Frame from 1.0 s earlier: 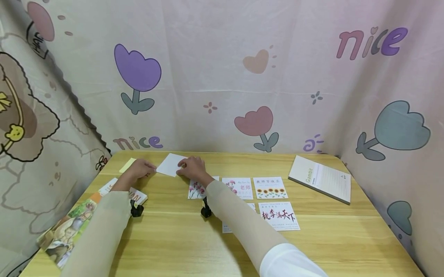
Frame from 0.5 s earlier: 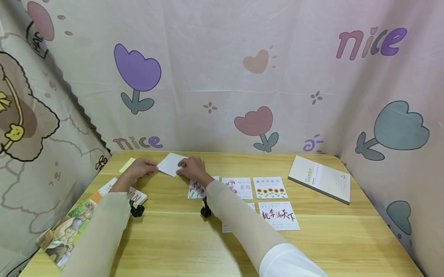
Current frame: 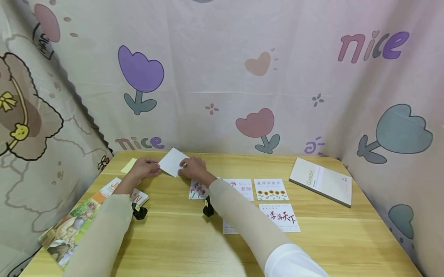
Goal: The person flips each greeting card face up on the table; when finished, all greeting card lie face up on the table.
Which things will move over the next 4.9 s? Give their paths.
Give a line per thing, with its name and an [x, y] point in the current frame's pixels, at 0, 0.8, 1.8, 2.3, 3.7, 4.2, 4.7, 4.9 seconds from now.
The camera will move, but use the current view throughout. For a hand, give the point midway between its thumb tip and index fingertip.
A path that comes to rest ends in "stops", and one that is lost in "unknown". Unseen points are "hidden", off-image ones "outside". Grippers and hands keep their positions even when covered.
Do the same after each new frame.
white greeting card with red calligraphy: [173, 162] [186, 161] [228, 186] [240, 191] [240, 188] [240, 183] [241, 185] [242, 187]
left hand: [153, 165] [165, 160] [206, 177] [220, 180] [232, 182] [239, 192] stops
right hand: [173, 169] [188, 151] [232, 171] [248, 178] [249, 183] [248, 179] [246, 181] [245, 181]

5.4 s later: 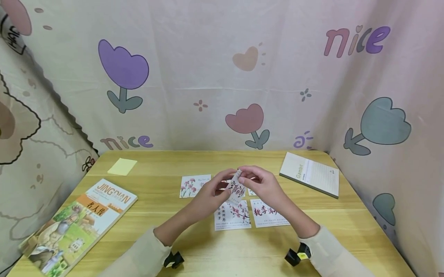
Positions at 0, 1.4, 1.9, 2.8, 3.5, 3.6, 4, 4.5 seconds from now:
white greeting card with red calligraphy: [236, 190] [234, 199] [224, 195] [232, 189] [226, 197] [222, 200] [207, 208] [193, 212]
left hand: [230, 182] [223, 181] [216, 177] [215, 179] [209, 185] [204, 187] [190, 196] [177, 199]
right hand: [235, 176] [237, 180] [237, 183] [240, 177] [236, 182] [233, 185] [215, 196] [200, 201]

